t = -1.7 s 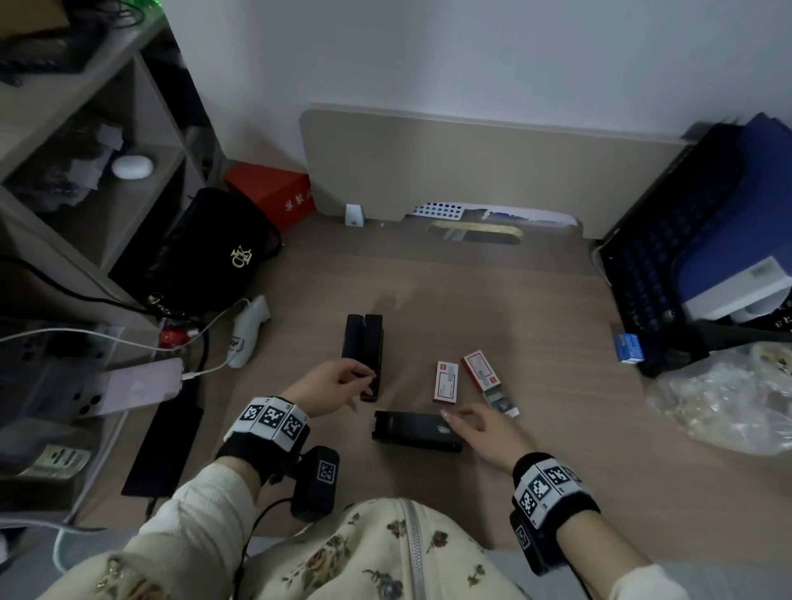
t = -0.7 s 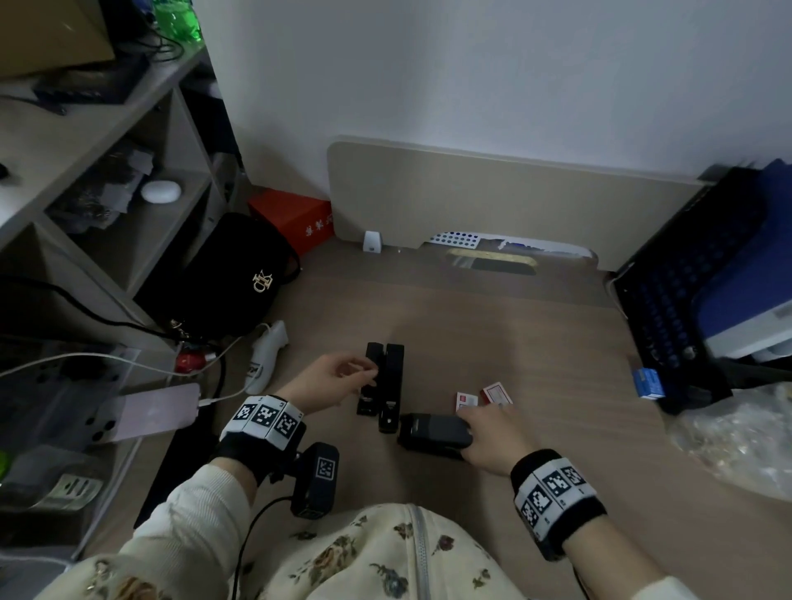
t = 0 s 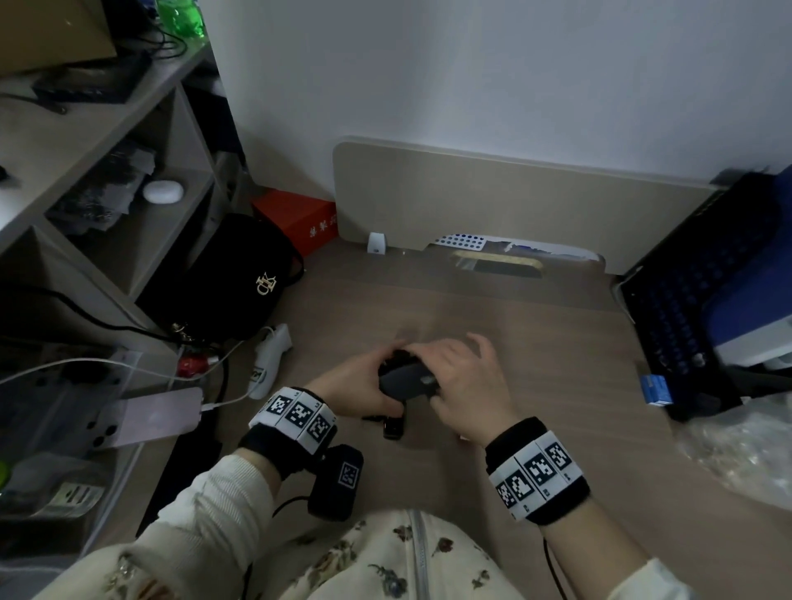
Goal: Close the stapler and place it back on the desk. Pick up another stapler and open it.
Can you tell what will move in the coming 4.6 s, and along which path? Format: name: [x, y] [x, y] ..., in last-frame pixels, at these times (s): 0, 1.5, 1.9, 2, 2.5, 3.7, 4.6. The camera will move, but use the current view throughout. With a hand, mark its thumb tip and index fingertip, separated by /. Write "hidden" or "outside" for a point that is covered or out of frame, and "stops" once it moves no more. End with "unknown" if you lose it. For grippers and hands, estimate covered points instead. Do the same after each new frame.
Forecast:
grey-topped stapler: [406, 377] [361, 375] [363, 378] [362, 376] [362, 379] [360, 426] [360, 426]
black stapler: [394, 423] [394, 423] [410, 384] [409, 386] [423, 407] [480, 424] [490, 435]
left hand: [401, 408]/[410, 341] [374, 386]/[353, 379] [379, 383]/[355, 373] [377, 379]/[354, 374] [370, 375]/[351, 375] [448, 420]/[453, 390] [421, 399]/[449, 396]
right hand: [437, 399]/[412, 353] [447, 410]/[442, 397] [403, 375]/[417, 383] [399, 375]/[412, 382] [411, 390]/[418, 403] [473, 392]/[478, 354] [502, 381]/[483, 375]

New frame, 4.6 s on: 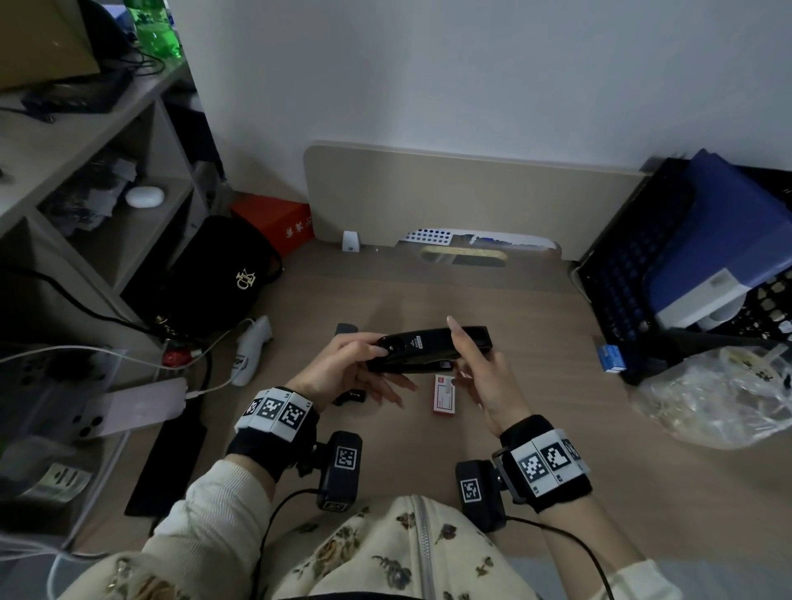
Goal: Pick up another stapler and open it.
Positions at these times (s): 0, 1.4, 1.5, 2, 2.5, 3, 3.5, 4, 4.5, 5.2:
black stapler: [428, 348] [422, 331] [422, 330] [419, 324] [418, 324] [419, 324] [417, 325] [418, 324] stops
left hand: [383, 350]/[412, 352] [377, 337]/[400, 329] [378, 336]/[400, 328] [376, 329]/[398, 321] [374, 328]/[395, 321] [379, 330]/[396, 320] [375, 329]/[397, 323] [375, 329]/[397, 322] [378, 328]/[400, 313] [375, 329]/[399, 311]
right hand: [452, 329]/[437, 328] [446, 306]/[429, 321] [446, 305]/[429, 317] [440, 296]/[426, 311] [439, 296]/[426, 307] [438, 298]/[428, 310] [437, 298]/[427, 315] [435, 297]/[426, 313] [435, 297]/[429, 304] [440, 300]/[433, 305]

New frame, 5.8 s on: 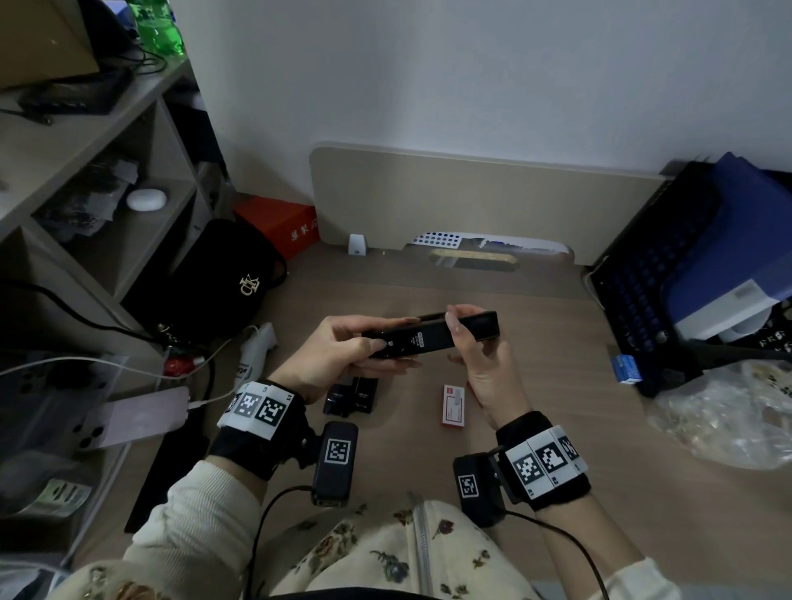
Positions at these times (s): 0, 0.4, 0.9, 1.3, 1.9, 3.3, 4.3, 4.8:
black stapler: [431, 335] [433, 333] [434, 331] [432, 331] [430, 333] [432, 331] [432, 333] [407, 350]
left hand: [386, 345]/[410, 318] [392, 344]/[409, 317] [391, 333]/[409, 310] [386, 341]/[409, 314] [388, 334]/[408, 311] [385, 342]/[407, 315] [406, 344]/[418, 313] [400, 362]/[402, 353]
right hand: [450, 322]/[446, 311] [446, 318]/[451, 302] [449, 321]/[455, 299] [451, 325]/[454, 301] [452, 326]/[454, 304] [440, 320]/[460, 292] [446, 318]/[449, 314] [419, 386]/[423, 357]

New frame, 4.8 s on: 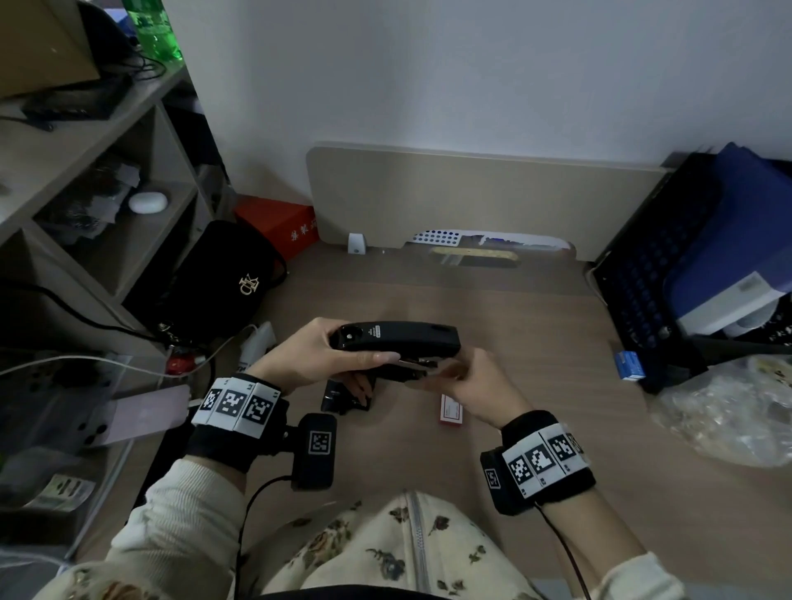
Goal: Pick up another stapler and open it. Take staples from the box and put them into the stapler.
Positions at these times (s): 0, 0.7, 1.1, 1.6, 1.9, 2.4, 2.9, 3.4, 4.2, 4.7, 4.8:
black stapler: [396, 345] [380, 413] [384, 434] [387, 441] stops
open red-and-white staple box: hidden [495, 395] [495, 395] [495, 395] [495, 395] [501, 401] [435, 382] [410, 383] [393, 398] [391, 386] [390, 383]
short strip of staples: hidden hidden hidden hidden hidden hidden hidden hidden hidden [426, 364] [445, 352]
left hand: [390, 357]/[392, 349] [367, 432]/[369, 415] [365, 448]/[374, 424] [376, 447]/[384, 424] [389, 413]/[395, 405] [384, 402]/[392, 398] [409, 347]/[418, 363] [405, 371]/[416, 373] [392, 386]/[403, 390] [390, 377]/[400, 380] [391, 374]/[400, 377]
right hand: [411, 382]/[415, 353] [458, 430]/[456, 420] [460, 441]/[456, 432] [475, 415]/[480, 412] [489, 429]/[515, 419] [498, 421]/[514, 425] [448, 405]/[451, 379] [434, 397]/[438, 356] [420, 411]/[403, 393] [424, 371]/[425, 367] [441, 359]/[441, 356]

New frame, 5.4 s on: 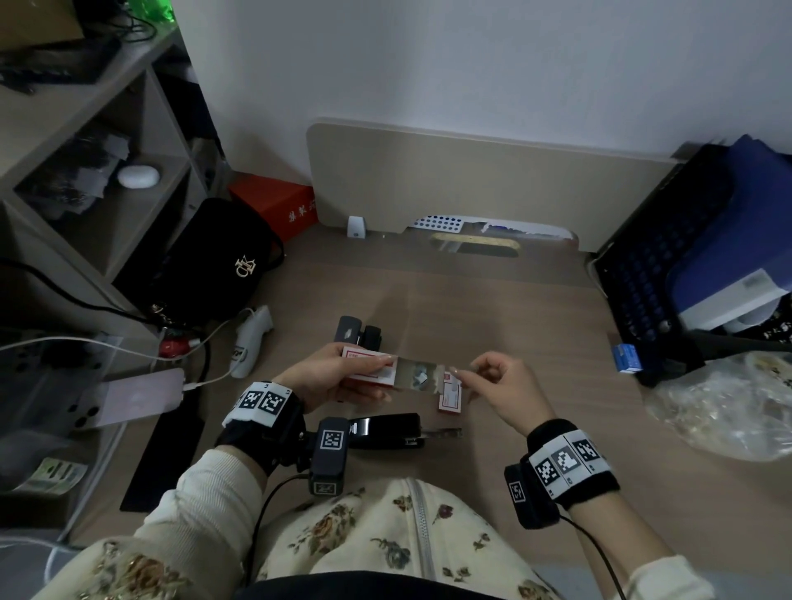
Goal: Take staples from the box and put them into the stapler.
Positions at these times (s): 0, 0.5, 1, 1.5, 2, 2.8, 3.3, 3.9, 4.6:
open red-and-white staple box: [392, 371] [385, 373] [383, 374] [383, 374] [391, 373] [383, 333] [391, 352] [392, 363] [393, 369]
short strip of staples: [454, 370] [454, 404] [432, 432] [429, 432] hidden hidden hidden hidden hidden
short strip of staples: hidden hidden hidden hidden hidden hidden hidden [413, 374] [448, 339]
left hand: [388, 360]/[396, 364] [381, 361]/[389, 369] [375, 363]/[384, 368] [378, 363]/[386, 366] [386, 361]/[395, 366] [372, 327]/[385, 324] [390, 340]/[398, 344] [386, 353]/[397, 353] [387, 358]/[396, 360]
right hand: [455, 372]/[467, 378] [449, 411]/[451, 408] [441, 428]/[435, 423] [430, 435]/[433, 430] [435, 451]/[423, 432] [439, 342]/[433, 333] [428, 359]/[420, 344] [424, 379]/[417, 372] [446, 343]/[447, 350]

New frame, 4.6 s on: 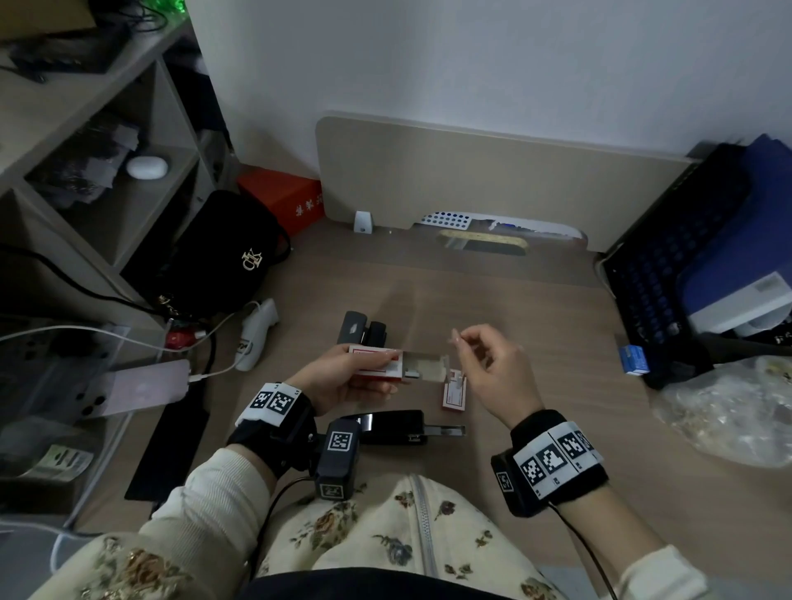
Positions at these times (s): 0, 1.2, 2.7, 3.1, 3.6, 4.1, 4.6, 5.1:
short strip of staples: [454, 336] [438, 429] [436, 431] [438, 430] [435, 431] hidden hidden hidden
right hand: [452, 340]/[453, 347] [450, 428]/[461, 406] [454, 447]/[446, 430] [455, 448]/[450, 430] [448, 452]/[445, 432] [418, 382]/[420, 374] [427, 365]/[429, 372] [417, 388]/[423, 389]

